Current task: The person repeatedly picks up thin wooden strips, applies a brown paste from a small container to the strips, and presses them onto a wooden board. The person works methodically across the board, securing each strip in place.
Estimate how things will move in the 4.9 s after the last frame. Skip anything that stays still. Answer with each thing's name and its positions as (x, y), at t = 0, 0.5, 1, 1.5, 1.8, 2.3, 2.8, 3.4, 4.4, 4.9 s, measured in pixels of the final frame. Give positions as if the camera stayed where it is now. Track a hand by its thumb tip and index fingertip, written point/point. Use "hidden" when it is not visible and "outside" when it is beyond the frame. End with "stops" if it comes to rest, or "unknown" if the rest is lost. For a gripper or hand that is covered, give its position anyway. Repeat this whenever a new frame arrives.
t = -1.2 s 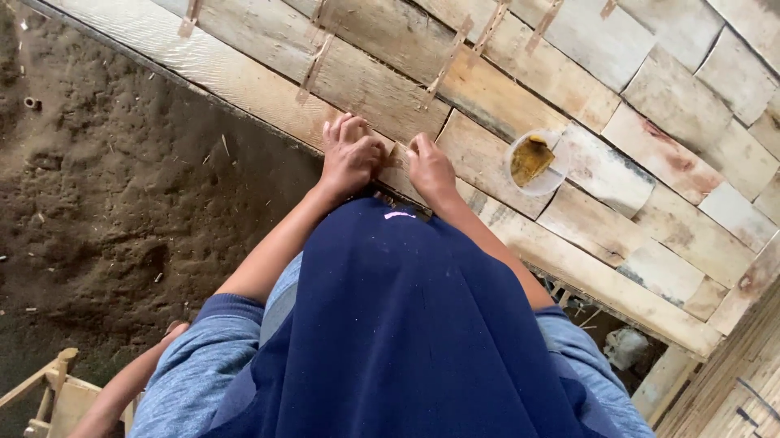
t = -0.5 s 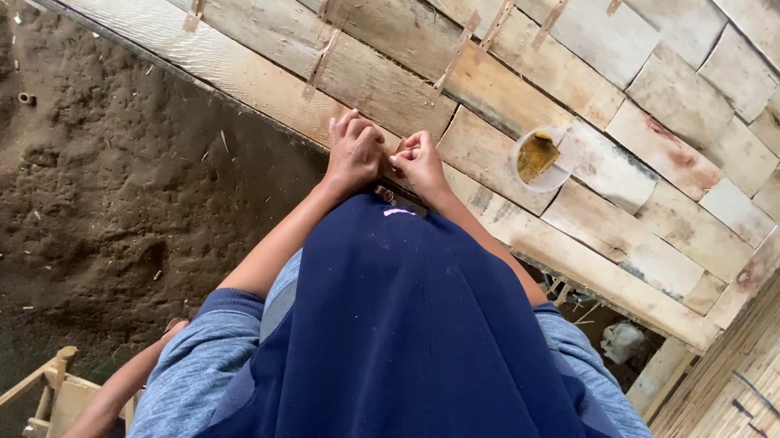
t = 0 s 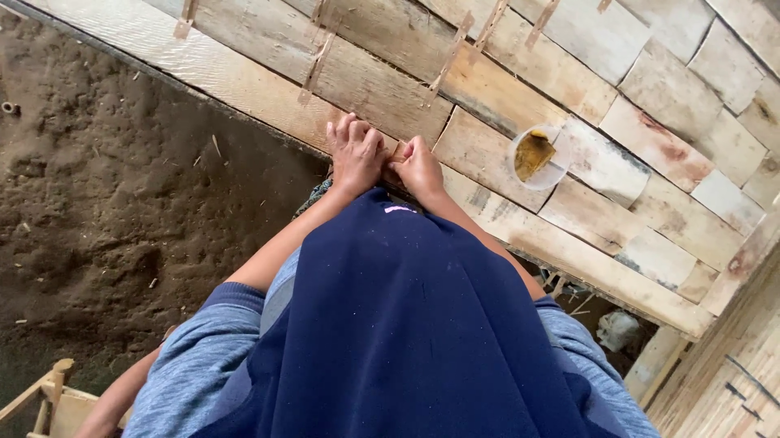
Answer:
left hand: (387, 155)/(377, 147) (363, 146)/(370, 134) (341, 139)/(352, 108) (342, 147)/(353, 115) (339, 141)/(341, 114) (116, 30)/(125, 12) outside outside outside outside
right hand: (389, 167)/(405, 155) (387, 124)/(389, 111) (346, 113)/(354, 81) (420, 86)/(422, 70) (365, 104)/(366, 93) (92, 14)/(86, 0) outside outside outside outside

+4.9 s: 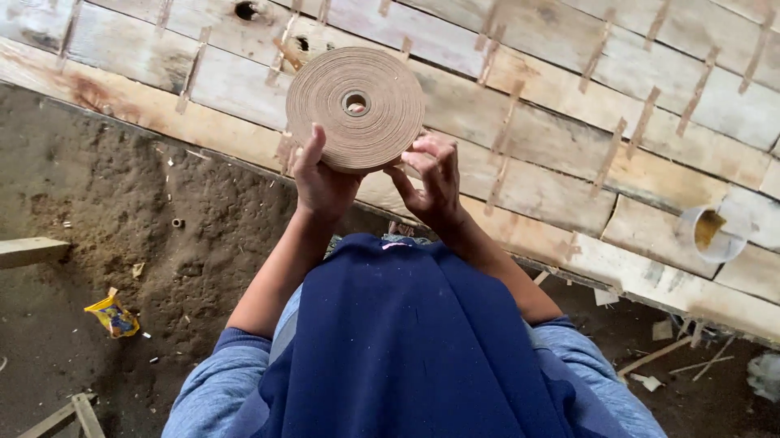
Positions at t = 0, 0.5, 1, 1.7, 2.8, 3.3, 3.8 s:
large roll of brown paper tape: (355, 107) (414, 260) (531, 325) outside outside outside outside
left hand: (317, 120)/(343, 108) (372, 229)/(379, 200) (416, 280)/(473, 228) (671, 193)/(694, 160) (730, 175)/(732, 121) (733, 166)/(742, 117) outside/(779, 122)
right hand: (385, 170)/(404, 158) (431, 267)/(437, 264) (575, 281)/(573, 283) (667, 236)/(669, 228) (680, 212)/(676, 205) (732, 179)/(760, 148) (704, 224)/(682, 196)

